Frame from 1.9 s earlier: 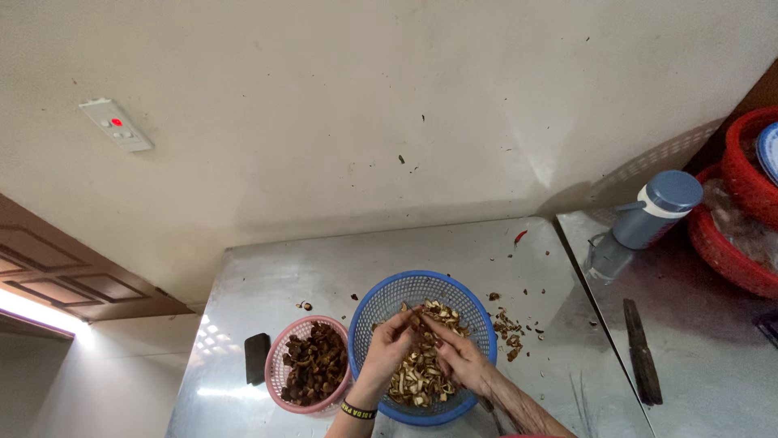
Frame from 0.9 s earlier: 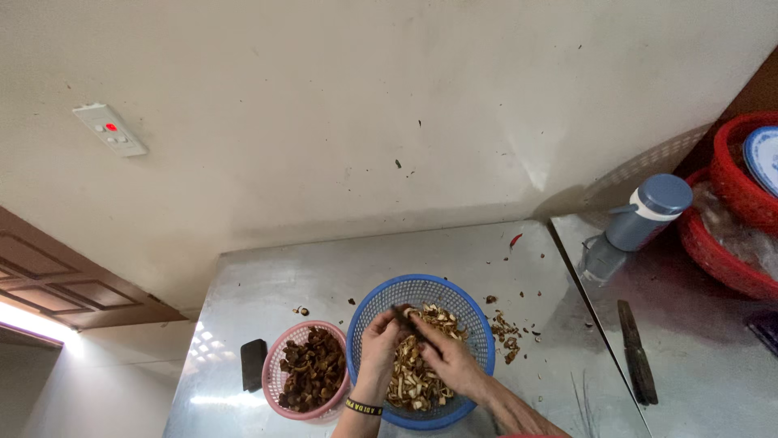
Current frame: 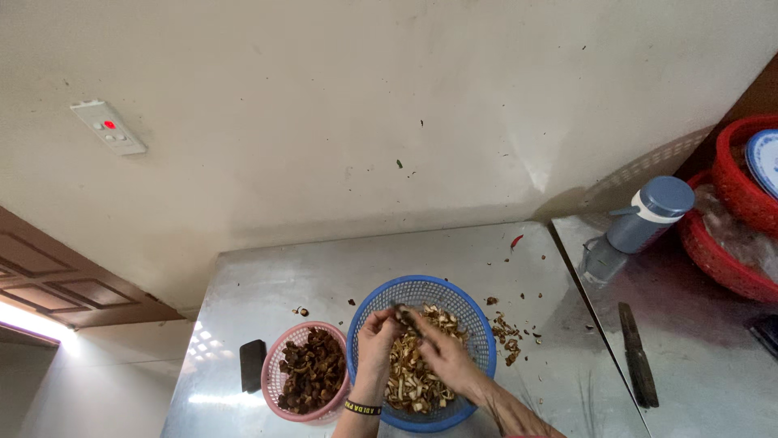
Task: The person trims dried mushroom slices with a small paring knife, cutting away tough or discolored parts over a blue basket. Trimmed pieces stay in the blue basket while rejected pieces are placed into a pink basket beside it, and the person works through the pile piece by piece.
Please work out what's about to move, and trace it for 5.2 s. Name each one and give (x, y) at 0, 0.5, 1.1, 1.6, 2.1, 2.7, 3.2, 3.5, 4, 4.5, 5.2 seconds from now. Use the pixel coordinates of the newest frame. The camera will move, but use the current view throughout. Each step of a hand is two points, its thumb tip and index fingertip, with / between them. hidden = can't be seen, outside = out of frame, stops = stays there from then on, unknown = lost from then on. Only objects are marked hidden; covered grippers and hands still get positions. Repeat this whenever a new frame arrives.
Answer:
dark-bladed paring knife: (423, 339) (421, 331) (422, 341) (421, 343) (425, 337) (440, 342) (444, 350) (424, 347) (420, 349) (438, 335) (426, 351)
left hand: (392, 315)/(395, 311) (393, 313)/(396, 308) (399, 318)/(398, 319) (394, 315)/(396, 313) (390, 314)/(391, 311) (395, 324)/(394, 315) (400, 324)/(408, 321) (400, 323)/(404, 323) (403, 329)/(405, 326) (400, 328)/(399, 326) (401, 320)/(404, 326)
right hand: (421, 346)/(414, 310) (414, 329)/(406, 303) (414, 346)/(407, 318) (418, 348)/(408, 312) (424, 320)/(410, 310) (432, 315)/(437, 349) (435, 321)/(445, 358) (419, 350)/(415, 316) (420, 355)/(413, 321) (438, 334)/(426, 314) (421, 356)/(411, 323)

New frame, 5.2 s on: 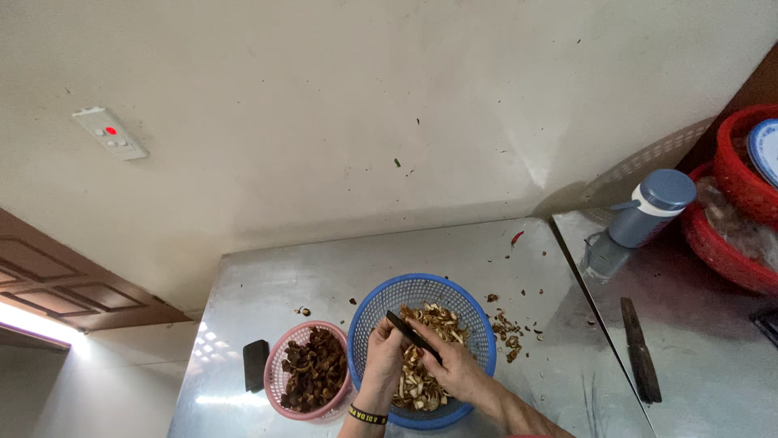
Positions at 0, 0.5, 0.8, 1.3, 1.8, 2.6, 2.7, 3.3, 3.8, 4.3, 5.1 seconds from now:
dark-bladed paring knife: (427, 348) (427, 346) (445, 331) (427, 345) (427, 346) (439, 333) (424, 342) (436, 337) (445, 330) (422, 334) (425, 343)
right hand: (422, 353)/(412, 320) (424, 352)/(413, 322) (433, 320)/(422, 303) (422, 350)/(414, 315) (426, 354)/(413, 316) (435, 333)/(425, 305) (423, 351)/(411, 319) (431, 327)/(419, 315) (439, 329)/(430, 301) (422, 338)/(413, 316) (422, 350)/(414, 318)

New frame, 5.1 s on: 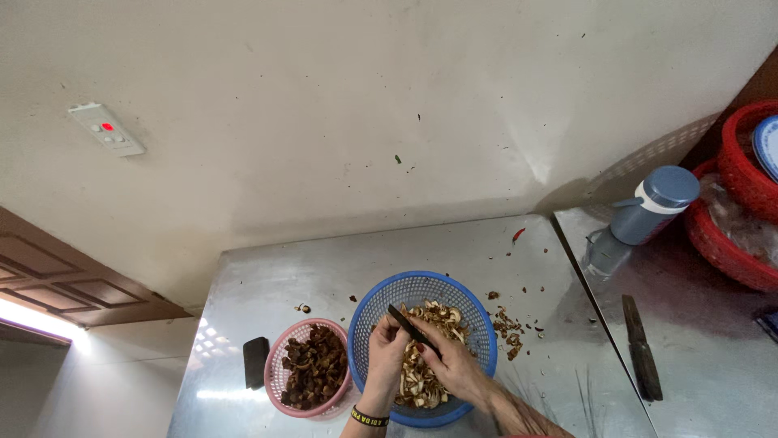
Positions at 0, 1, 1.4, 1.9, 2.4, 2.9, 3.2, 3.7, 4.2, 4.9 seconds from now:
dark-bladed paring knife: (425, 341) (426, 337) (439, 327) (459, 331) (464, 340) (450, 347) (440, 343) (435, 339) (434, 328) (433, 338)
left hand: (406, 325)/(406, 326) (408, 326)/(406, 326) (407, 322)/(410, 315) (399, 319)/(401, 315) (415, 313)/(408, 307) (419, 309)/(421, 310) (401, 303)/(419, 308) (407, 312)/(414, 311) stops
right hand: (423, 348)/(414, 316) (425, 338)/(415, 315) (440, 331)/(427, 301) (454, 317)/(445, 296) (458, 325)/(449, 308) (445, 330)/(430, 310) (441, 352)/(424, 319) (431, 345)/(423, 307) (428, 324)/(420, 301) (425, 343)/(417, 306)

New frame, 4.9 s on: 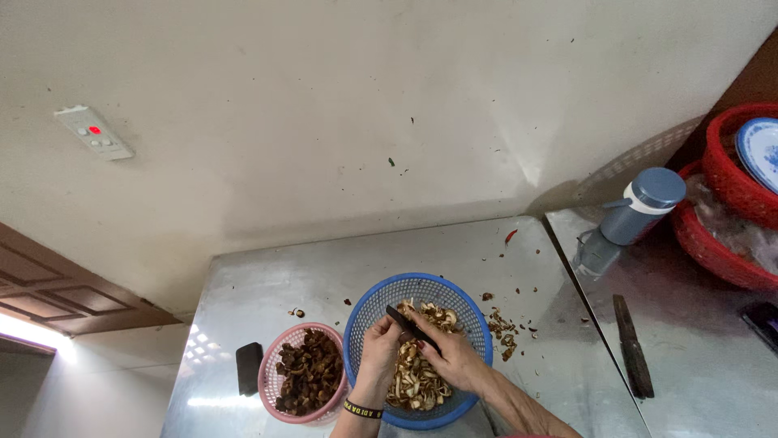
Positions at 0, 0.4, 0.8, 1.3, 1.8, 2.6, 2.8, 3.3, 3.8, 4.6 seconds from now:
dark-bladed paring knife: (428, 341) (426, 337) (441, 337) (427, 347) (445, 336) (473, 354) (474, 353) (463, 358) (420, 374) (421, 361)
dark brown dried mushroom: hidden hidden hidden hidden hidden hidden (292, 362) (299, 358) (376, 343) (385, 341)
left hand: (402, 316)/(409, 315) (405, 323)/(411, 322) (406, 328)/(407, 330) (404, 326)/(407, 325) (394, 326)/(394, 326) (320, 343)/(319, 340) (294, 355)/(295, 358) (309, 356)/(310, 355) (375, 343)/(378, 346) (395, 346)/(395, 341)
right hand: (421, 345)/(412, 309) (419, 342)/(412, 319) (434, 324)/(423, 309) (424, 354)/(412, 321) (439, 319)/(425, 306) (455, 332)/(446, 312) (457, 335)/(449, 317) (446, 342)/(432, 321) (405, 371)/(390, 338) (420, 369)/(407, 332)

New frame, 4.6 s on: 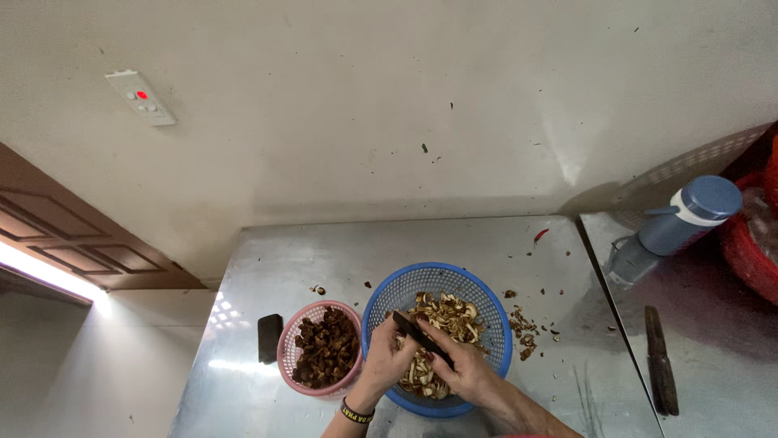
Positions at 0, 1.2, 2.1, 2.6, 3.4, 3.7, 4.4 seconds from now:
dark-bladed paring knife: (436, 349) (436, 324) (444, 330) (442, 338) (469, 313) (461, 335) (441, 337)
dark brown dried mushroom: (402, 326) (418, 310) (415, 311) (415, 311) (407, 310) (417, 306) (419, 306)
left hand: (412, 332)/(412, 326) (420, 316)/(424, 315) (418, 318)/(417, 323) (417, 319)/(420, 316) (411, 314)/(412, 313) (422, 320)/(421, 310) (420, 315)/(426, 317)
right hand: (435, 357)/(425, 319) (435, 328)/(426, 304) (441, 326)/(427, 308) (446, 346)/(432, 312) (463, 302)/(454, 282) (456, 313)/(465, 349) (439, 344)/(435, 307)

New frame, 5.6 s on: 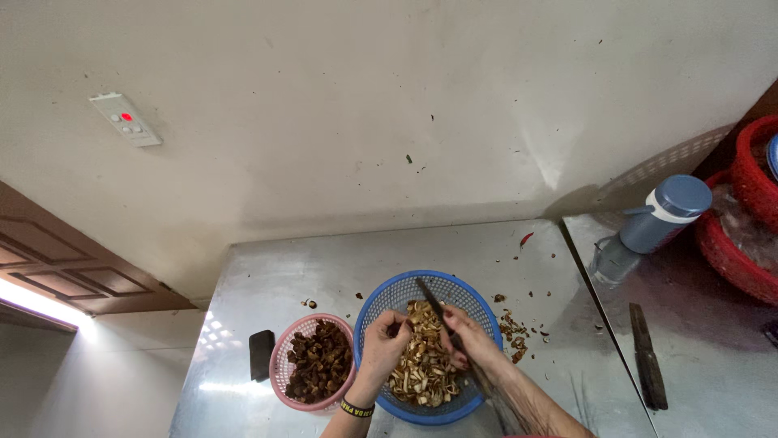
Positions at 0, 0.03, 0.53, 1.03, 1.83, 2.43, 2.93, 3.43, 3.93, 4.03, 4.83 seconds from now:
dark-bladed paring knife: (452, 332) (456, 334) (470, 335) (475, 346) (449, 369) (472, 361) (478, 350) (485, 357) (524, 342) (521, 341) (451, 344)
dark brown dried mushroom: hidden hidden hidden (303, 346) (382, 325) (438, 324) (456, 325) (469, 347) (431, 324) (431, 323) (429, 315)
left hand: (407, 325)/(407, 328) (406, 325)/(406, 329) (418, 329)/(417, 325) (310, 354)/(312, 352) (387, 343)/(390, 318) (436, 341)/(448, 327) (458, 338)/(462, 327) (471, 365)/(474, 360) (444, 326)/(444, 317) (442, 324)/(442, 314) (429, 321)/(438, 312)
right hand: (450, 318)/(437, 308) (454, 315)/(441, 306) (463, 326)/(454, 305) (467, 330)/(458, 312) (439, 356)/(425, 326) (462, 368)/(460, 326) (474, 354)/(471, 326) (481, 350)/(473, 339) (518, 321)/(518, 304) (515, 324)/(510, 303) (449, 351)/(445, 315)

